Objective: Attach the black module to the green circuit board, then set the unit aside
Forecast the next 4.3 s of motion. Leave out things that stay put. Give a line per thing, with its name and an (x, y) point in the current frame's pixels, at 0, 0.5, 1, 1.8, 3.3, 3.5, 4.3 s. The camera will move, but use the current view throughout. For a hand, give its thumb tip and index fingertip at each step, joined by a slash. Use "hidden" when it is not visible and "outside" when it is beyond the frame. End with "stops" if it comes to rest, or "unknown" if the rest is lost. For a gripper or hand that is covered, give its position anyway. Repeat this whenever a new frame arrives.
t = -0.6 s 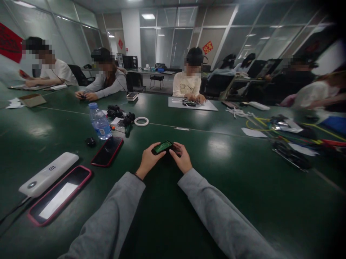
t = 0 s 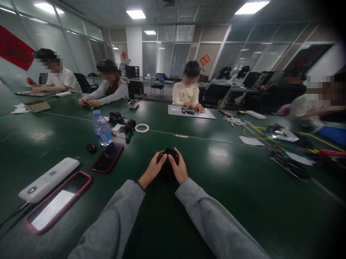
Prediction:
green circuit board with small screen: (160, 155) (157, 156) (155, 157) (155, 159) (153, 156) (154, 156) (156, 153)
black cover module: (169, 156) (160, 159) (163, 156) (168, 156) hidden (296, 193) (296, 193)
left hand: (165, 156)/(166, 152) (155, 151)/(160, 152) (150, 149)/(157, 150) (148, 148)/(161, 151) (147, 148)/(157, 149) stops
right hand: (170, 156)/(175, 148) (158, 165)/(165, 152) (168, 160)/(170, 149) (162, 162)/(173, 151) unknown

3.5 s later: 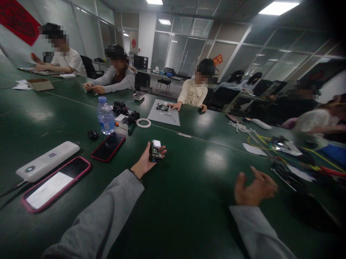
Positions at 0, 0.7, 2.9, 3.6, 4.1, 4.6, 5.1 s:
green circuit board with small screen: (156, 151) (160, 148) hidden (207, 156) (166, 161) (166, 161) (169, 150)
black cover module: (311, 209) (311, 209) (311, 209) (206, 157) (167, 164) (168, 163) (174, 152)
left hand: (151, 142)/(160, 144) (149, 141)/(159, 142) (156, 143)/(166, 142) (155, 143)/(159, 140) (156, 144)/(159, 141) (158, 145)/(160, 142) (160, 147)/(158, 141)
right hand: (243, 174)/(254, 168) (166, 153)/(165, 145) unknown

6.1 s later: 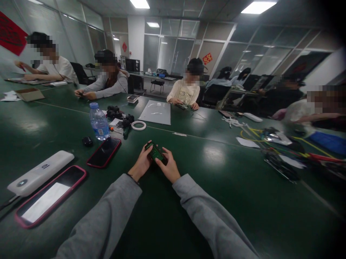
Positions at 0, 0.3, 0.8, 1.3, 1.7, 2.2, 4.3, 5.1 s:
black cover module: (157, 157) (162, 150) (154, 155) (156, 153) (160, 152) (167, 150) (287, 195) (287, 195)
left hand: (152, 147)/(153, 142) (153, 146)/(160, 148) (147, 144)/(160, 147) (145, 144)/(159, 147) (145, 143)/(157, 147) stops
right hand: (157, 159)/(163, 148) (163, 158)/(165, 146) (153, 162)/(159, 149) (157, 160)/(159, 148) (168, 153)/(166, 144) (163, 156)/(172, 148) (244, 170)/(259, 162) (156, 162)/(151, 154)

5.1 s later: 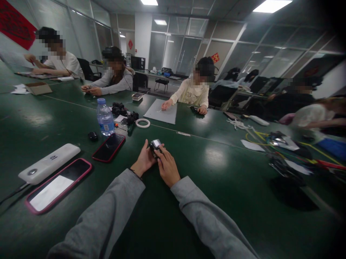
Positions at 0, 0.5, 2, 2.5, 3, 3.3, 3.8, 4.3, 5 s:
green circuit board with small screen: (156, 147) (165, 148) hidden hidden hidden (161, 153) (163, 158) (160, 159) (160, 161)
black cover module: (293, 194) (293, 194) (293, 194) (210, 171) (174, 160) (160, 156) (162, 161) (159, 163) (159, 164)
left hand: (148, 140)/(161, 144) (153, 141)/(164, 142) (157, 144)/(165, 143) (158, 144)/(165, 144) (159, 146)/(161, 142) (157, 145)/(159, 142) (156, 147)/(158, 144) (154, 155)/(152, 147) (153, 155)/(153, 147)
right hand: (161, 160)/(156, 151) (167, 153)/(171, 144) unknown

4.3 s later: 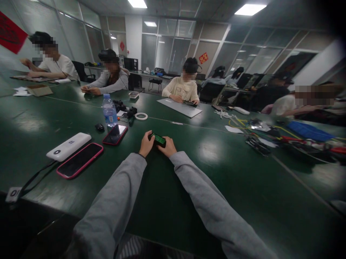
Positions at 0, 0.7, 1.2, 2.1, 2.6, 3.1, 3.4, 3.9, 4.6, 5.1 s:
right hand: (159, 147)/(162, 139) (160, 146)/(161, 137) (159, 143)/(162, 134) (163, 140)/(162, 137) (167, 138)/(166, 135) (165, 139)/(164, 136) stops

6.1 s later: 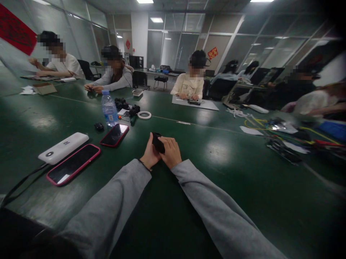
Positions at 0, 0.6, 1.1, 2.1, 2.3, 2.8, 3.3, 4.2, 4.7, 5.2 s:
black cover module: (158, 142) (157, 142) (159, 140) (171, 143) (170, 143) (167, 141) (173, 139) (192, 140) (228, 151) (281, 166)
left hand: (153, 133)/(166, 138) (145, 131)/(162, 135) (147, 131)/(163, 135) stops
right hand: (162, 149)/(159, 138) (155, 152)/(161, 137) (162, 146)/(162, 136) (180, 142)/(177, 134) (180, 142)/(174, 136) (173, 140)/(170, 137) (179, 138)/(176, 135) (193, 145)/(198, 138) unknown

